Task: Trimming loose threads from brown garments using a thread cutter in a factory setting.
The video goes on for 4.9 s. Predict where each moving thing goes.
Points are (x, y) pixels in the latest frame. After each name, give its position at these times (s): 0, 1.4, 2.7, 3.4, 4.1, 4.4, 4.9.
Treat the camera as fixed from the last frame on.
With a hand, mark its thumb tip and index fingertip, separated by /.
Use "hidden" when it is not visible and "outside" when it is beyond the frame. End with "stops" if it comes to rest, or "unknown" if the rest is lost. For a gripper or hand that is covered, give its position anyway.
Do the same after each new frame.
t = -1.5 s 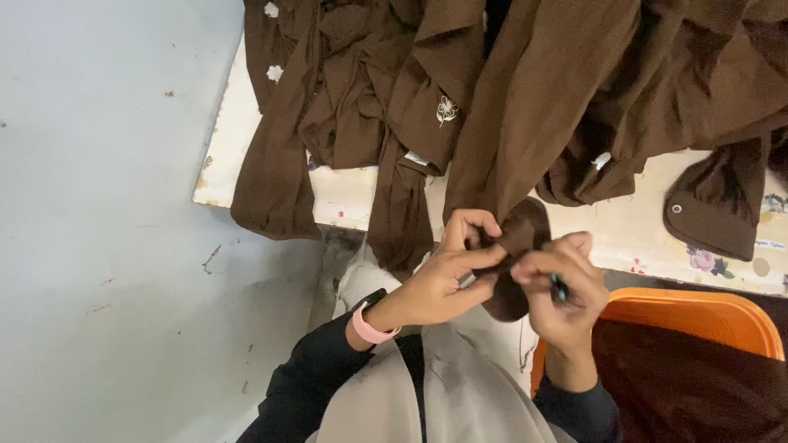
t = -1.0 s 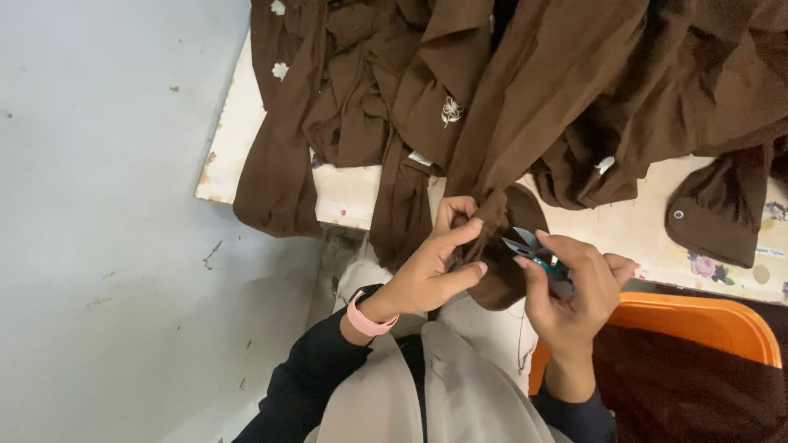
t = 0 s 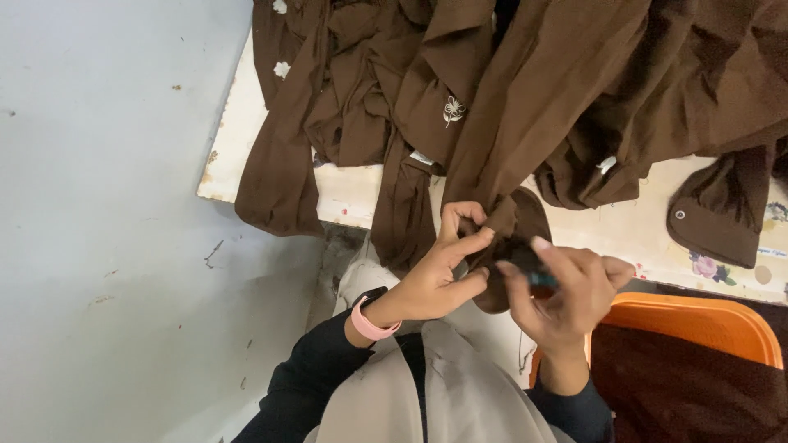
teal thread cutter: (532, 268) (512, 241) (627, 299) (558, 232) (510, 267) (511, 297) (516, 310)
brown embroidered shirt: (571, 80) (577, 73) (570, 74) (565, 86) (548, 78) (545, 89) (549, 99)
left hand: (489, 265)/(506, 231) (466, 286)/(504, 229) (441, 271)/(455, 201) (418, 250)/(466, 201) (382, 234)/(395, 224) (412, 255)/(425, 250) (426, 250)/(438, 265)
right hand: (509, 254)/(537, 240) (549, 231)/(529, 231) (599, 262)/(583, 275) (507, 213)/(515, 209) (467, 241)/(480, 244) (469, 254)/(475, 251) (473, 305)/(469, 310)

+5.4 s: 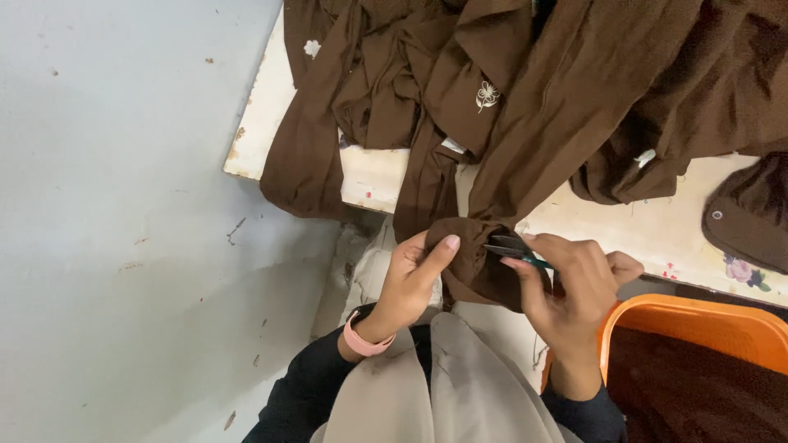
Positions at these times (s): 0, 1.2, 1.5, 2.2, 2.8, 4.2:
teal thread cutter: (517, 252) (537, 303) (495, 327) (497, 284) (567, 261) (482, 319)
left hand: (453, 240)/(473, 241) (450, 237)/(462, 240) (451, 226)/(464, 217) (464, 245)/(476, 236) (420, 236)/(439, 221) (483, 292)/(492, 263)
right hand: (514, 250)/(524, 242) (495, 258)/(502, 256) (466, 302)/(463, 305) (508, 278)/(487, 246) (527, 241)/(532, 245) (495, 284)/(479, 273)

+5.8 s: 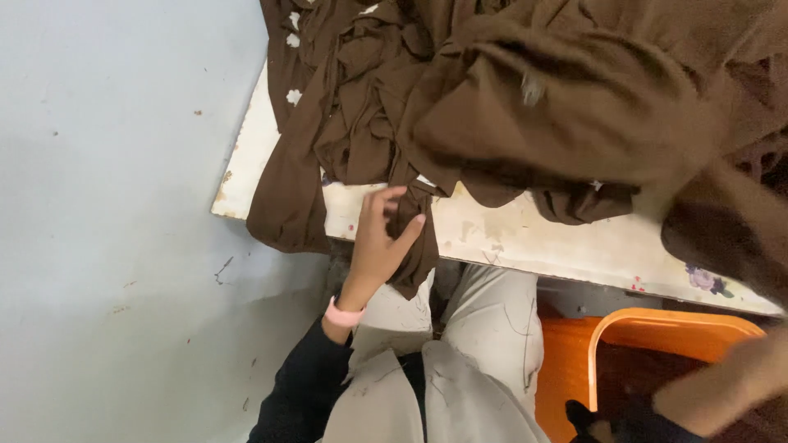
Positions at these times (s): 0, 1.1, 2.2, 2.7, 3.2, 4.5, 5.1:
teal thread cutter: hidden (778, 237) hidden hidden hidden (643, 211) (582, 262)
brown embroidered shirt: (579, 105) (519, 66) (508, 110) (508, 127) (526, 149) (511, 164) (508, 175)
left hand: (419, 219)/(405, 190) (246, 21)/outside (227, 26)/(234, 10) outside (360, 116)/(362, 78) (523, 199)/(500, 162) (538, 245)/(518, 189)
right hand: (725, 275)/outside outside/(777, 169) outside unknown

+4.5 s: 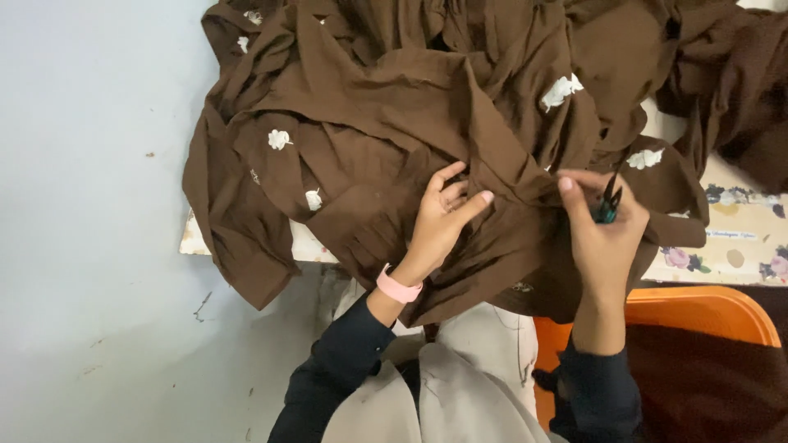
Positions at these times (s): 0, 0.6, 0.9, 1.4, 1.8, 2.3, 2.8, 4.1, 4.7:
teal thread cutter: (608, 202) (553, 261) (622, 253) (483, 168) (488, 211) (657, 115) hidden (440, 262) (469, 293)
brown embroidered shirt: (474, 166) (471, 179) (466, 177) (457, 179) (454, 167) (490, 158) (541, 148) (517, 156) (525, 155)
left hand: (490, 200)/(466, 164) (510, 246)/(485, 190) (490, 259)/(466, 199) (487, 268)/(459, 206) (483, 274)/(472, 237) (430, 298)/(403, 283) (369, 245)/(338, 220) (417, 268)/(416, 248) (386, 256)/(388, 257)
right hand: (565, 181)/(560, 180) (510, 231)/(514, 225) (598, 208)/(587, 214) (457, 174)/(463, 155) (470, 206)/(486, 180) (604, 113)/(629, 118) (706, 82)/(711, 88) (428, 261)/(431, 254) (434, 286)/(428, 288)

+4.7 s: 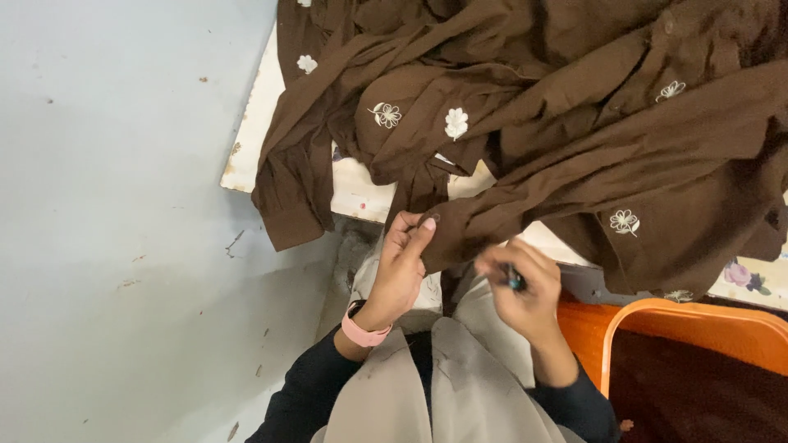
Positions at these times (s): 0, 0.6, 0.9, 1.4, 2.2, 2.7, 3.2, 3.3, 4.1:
teal thread cutter: (513, 278) (541, 254) (531, 255) (549, 260) (558, 304) (535, 316) (525, 271) (525, 272) (506, 233)
left hand: (424, 227)/(425, 228) (458, 240)/(450, 227) (482, 285)/(483, 292) (440, 228)/(420, 219) (503, 268)/(504, 254) (497, 255)/(486, 266) (500, 260)/(496, 269) (498, 259)/(494, 270) (471, 272)/(461, 255)
right hand: (476, 265)/(470, 266) (516, 228)/(511, 231) (492, 251)/(504, 253) (511, 260)/(520, 252) (515, 271)/(525, 256) (511, 315)/(517, 302) (521, 268)/(532, 264) (519, 271)/(533, 264) (483, 234)/(501, 218)

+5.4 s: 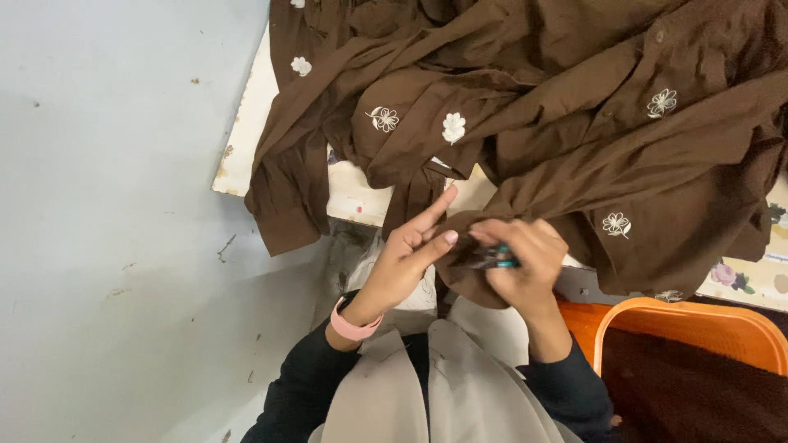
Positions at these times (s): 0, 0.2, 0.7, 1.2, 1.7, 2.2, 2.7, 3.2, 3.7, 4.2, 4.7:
teal thread cutter: (497, 257) (522, 242) (500, 251) (526, 242) (530, 247) (529, 265) (529, 270) (539, 257) (557, 261) (538, 291) (560, 290)
brown embroidered shirt: (591, 148) (590, 150) (593, 149) (599, 148) (604, 145) (612, 147) stops
left hand: (452, 234)/(455, 189) (443, 230)/(447, 187) (449, 236)/(457, 198) (454, 233)/(469, 196) (465, 243)/(471, 245) (478, 261)/(478, 263) (469, 261)/(477, 274) (479, 274)/(475, 293) (500, 342)/(476, 345) (506, 268)/(489, 244) (503, 255)/(501, 251)
right hand: (484, 230)/(476, 233) (490, 237)/(509, 218) (482, 246)/(495, 243) (505, 236)/(521, 229) (506, 239)/(524, 226) (505, 257)/(518, 251) (507, 261)/(519, 258) (510, 255)/(505, 258) (537, 258)/(532, 268) (517, 281)/(514, 289) (543, 284)/(559, 273)

